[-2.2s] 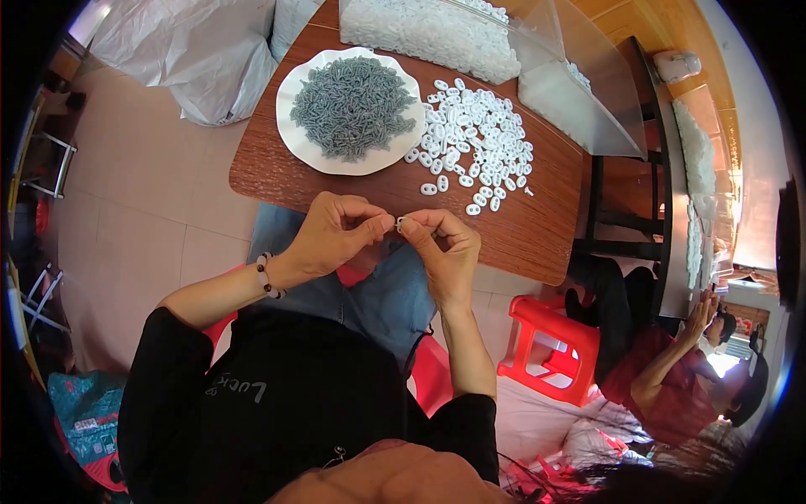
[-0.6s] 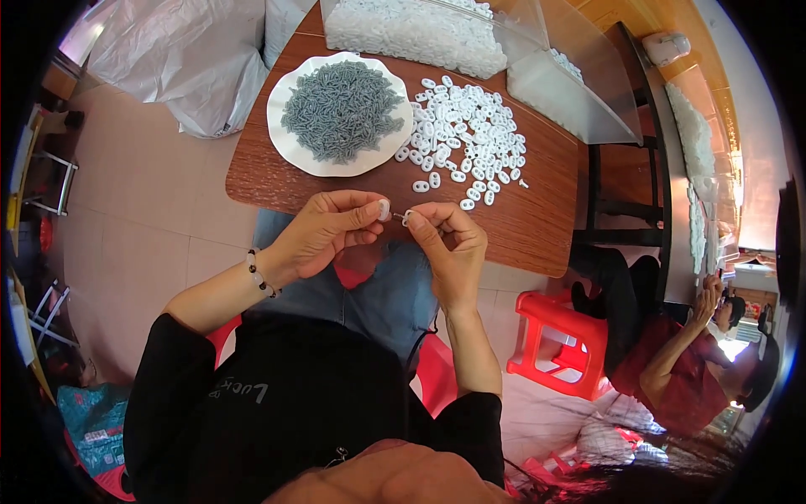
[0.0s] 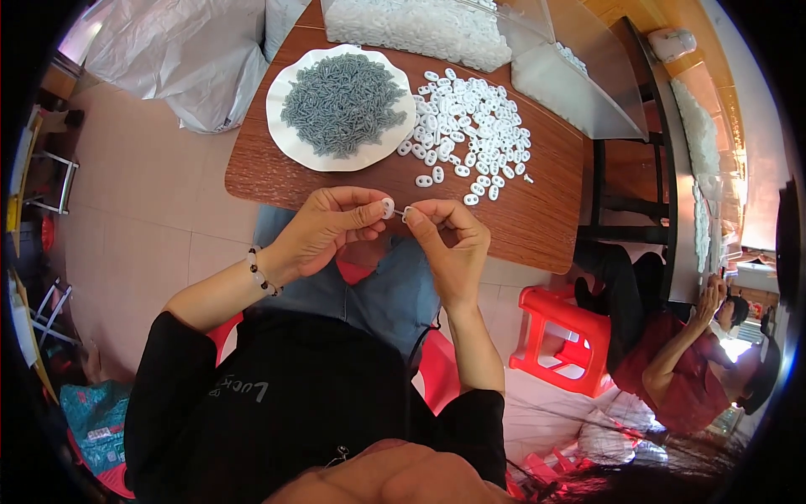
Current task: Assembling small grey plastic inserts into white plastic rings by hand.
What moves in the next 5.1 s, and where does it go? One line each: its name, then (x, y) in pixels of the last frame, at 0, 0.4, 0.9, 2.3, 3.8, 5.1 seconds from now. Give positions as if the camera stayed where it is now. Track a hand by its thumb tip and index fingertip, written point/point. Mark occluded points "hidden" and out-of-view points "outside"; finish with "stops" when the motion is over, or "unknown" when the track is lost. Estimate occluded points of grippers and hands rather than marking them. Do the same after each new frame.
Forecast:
white oval two-hole ring: (388, 208) (388, 209) (395, 225) (396, 255) (395, 223) (436, 207)
left hand: (374, 205)/(387, 201) (375, 205)/(388, 201) (383, 224)/(394, 222) (390, 258)/(395, 264) (388, 220)/(396, 236) (378, 200)/(402, 215)
right hand: (413, 215)/(414, 211) (412, 216)/(413, 210) (407, 227)/(410, 209) (394, 277)/(375, 239) (423, 223)/(385, 194) (427, 212)/(431, 196)

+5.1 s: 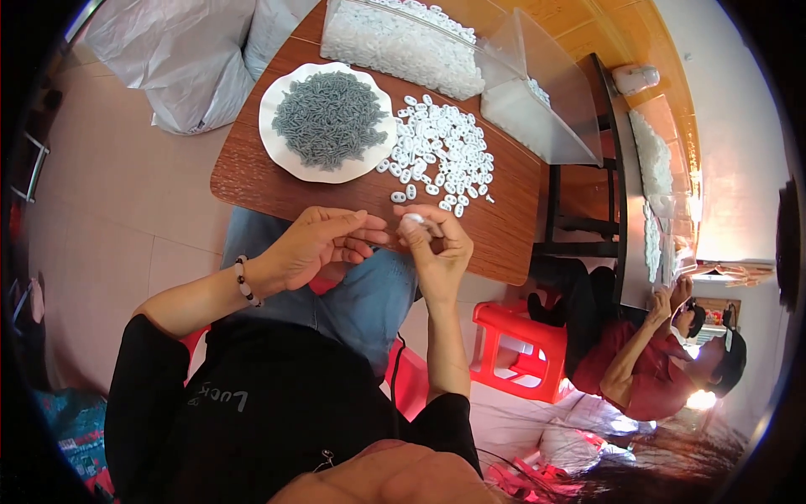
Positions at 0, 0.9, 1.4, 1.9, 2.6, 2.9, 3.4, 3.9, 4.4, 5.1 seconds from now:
white oval two-hole ring: (412, 220) (461, 215) (456, 215) (491, 184) hidden hidden hidden hidden hidden hidden
white plastic inner piece: hidden hidden hidden hidden hidden hidden hidden hidden (460, 207) (439, 218)
right hand: (403, 225)/(407, 211) (449, 219)/(467, 203) (445, 219)/(464, 203) (482, 190)/(496, 176) (468, 166)/(466, 161) (430, 184)/(434, 175) (427, 182)/(432, 178) (443, 179)/(446, 178) (459, 207)/(460, 203) (437, 222)/(438, 211)

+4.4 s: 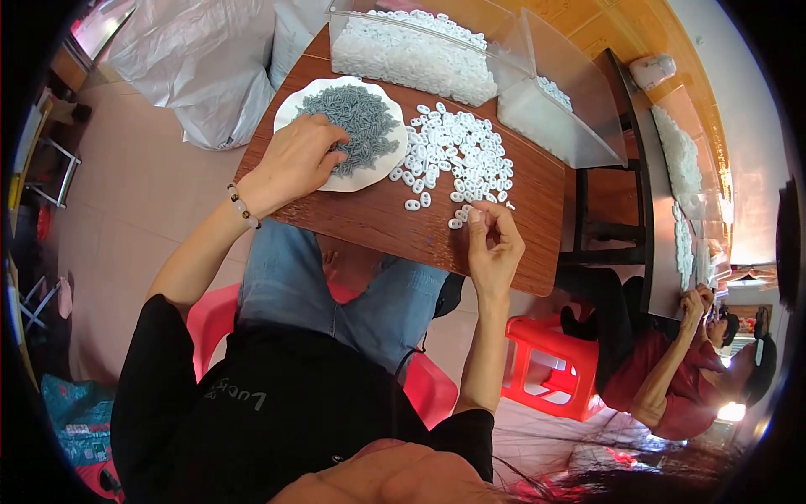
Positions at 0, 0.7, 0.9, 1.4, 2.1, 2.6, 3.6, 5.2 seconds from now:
white plastic inner piece: (475, 213) (454, 224) (453, 227) (450, 224) hidden hidden hidden (424, 233)
left hand: (340, 155)/(342, 144) (339, 143)/(331, 138) (339, 139)/(330, 138) (348, 113)/(341, 124) (396, 185)/(392, 190) (383, 178)/(375, 200) (334, 125)/(336, 148) (407, 216)/(399, 220)
right hand: (474, 214)/(475, 209) (452, 229)/(453, 218) (454, 229)/(453, 221) (452, 224)/(448, 216) (408, 196)/(409, 192) (393, 185)/(395, 184) (381, 153)/(380, 147) (426, 234)/(427, 228)

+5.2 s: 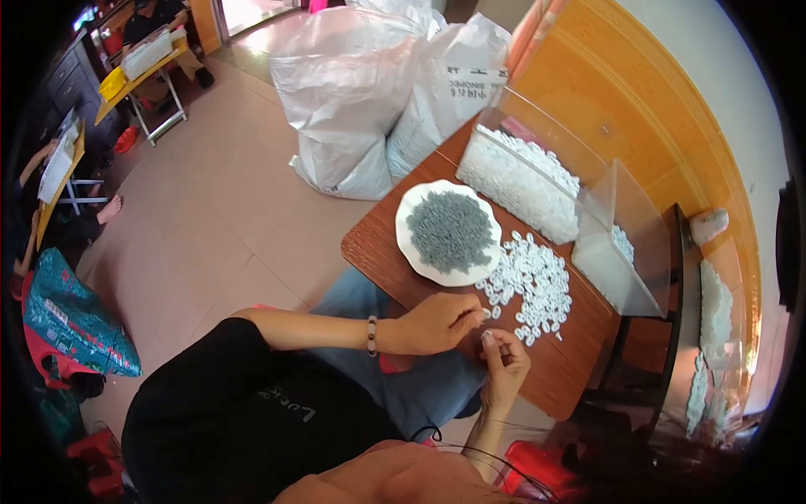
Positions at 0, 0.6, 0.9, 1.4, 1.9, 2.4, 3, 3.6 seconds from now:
left hand: (482, 318)/(473, 319) (476, 324)/(466, 330) (474, 324)/(464, 329) (473, 325)/(464, 329) (470, 327)/(466, 327) (469, 332)/(466, 333) (475, 323)/(470, 323) (478, 323)/(470, 324)

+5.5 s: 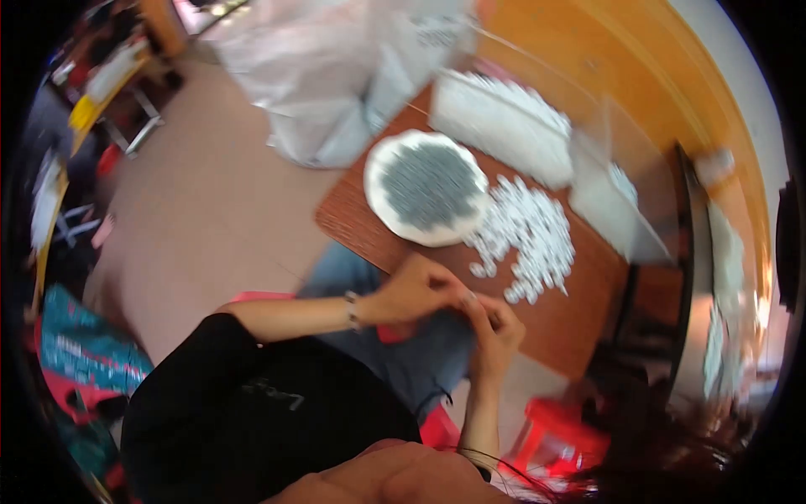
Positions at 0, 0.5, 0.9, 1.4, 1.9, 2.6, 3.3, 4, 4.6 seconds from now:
white plastic inner piece: hidden (472, 293) (478, 295) (511, 300) (531, 306) (537, 313) (536, 310) (527, 303) (525, 303)
left hand: (457, 292)/(456, 294) (464, 290)/(464, 294) (466, 282)/(464, 296) (490, 274)/(489, 270) (500, 214)/(504, 210) (511, 241)/(511, 240) (515, 260)/(514, 249) (507, 270)/(508, 273) (471, 303)/(476, 301)
right hand: (469, 300)/(466, 296) (474, 296)/(471, 295) (480, 297)/(477, 293) (516, 303)/(514, 300) (535, 312)/(535, 304) (542, 317)/(540, 310) (539, 315)/(540, 309) (531, 306)/(528, 303) (530, 307)/(527, 305)

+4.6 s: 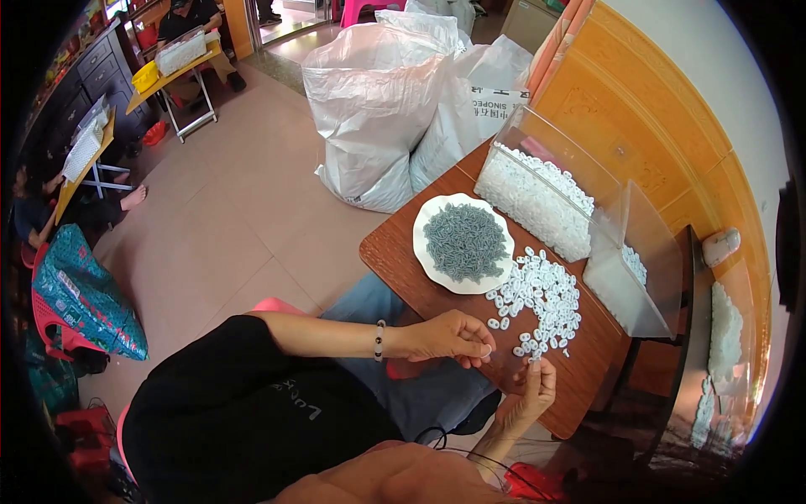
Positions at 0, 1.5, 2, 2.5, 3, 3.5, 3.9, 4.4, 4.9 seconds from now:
white plastic inner piece: (534, 360) (500, 355) (502, 351) (508, 351) (513, 351) (519, 354) (519, 354) (520, 355) (526, 356)
white oval two-hole ring: (486, 350) (473, 359) (487, 369) (493, 366) (497, 365) (500, 365) (502, 365) (504, 366) (491, 357)
left hand: (488, 351)/(492, 352) (474, 360)/(477, 357) (487, 364)/(487, 363) (492, 359)/(494, 358) (490, 365)/(500, 360) (500, 364)/(511, 361) (498, 367)/(505, 364) (499, 368)/(505, 370) (485, 353)/(494, 353)
right hand: (537, 364)/(535, 363) (503, 357)/(503, 353) (505, 353)/(502, 353) (511, 353)/(506, 354) (515, 355)/(511, 356) (522, 359)/(517, 360) (521, 359)/(517, 359) (521, 361)/(520, 358) (526, 360)/(525, 356)

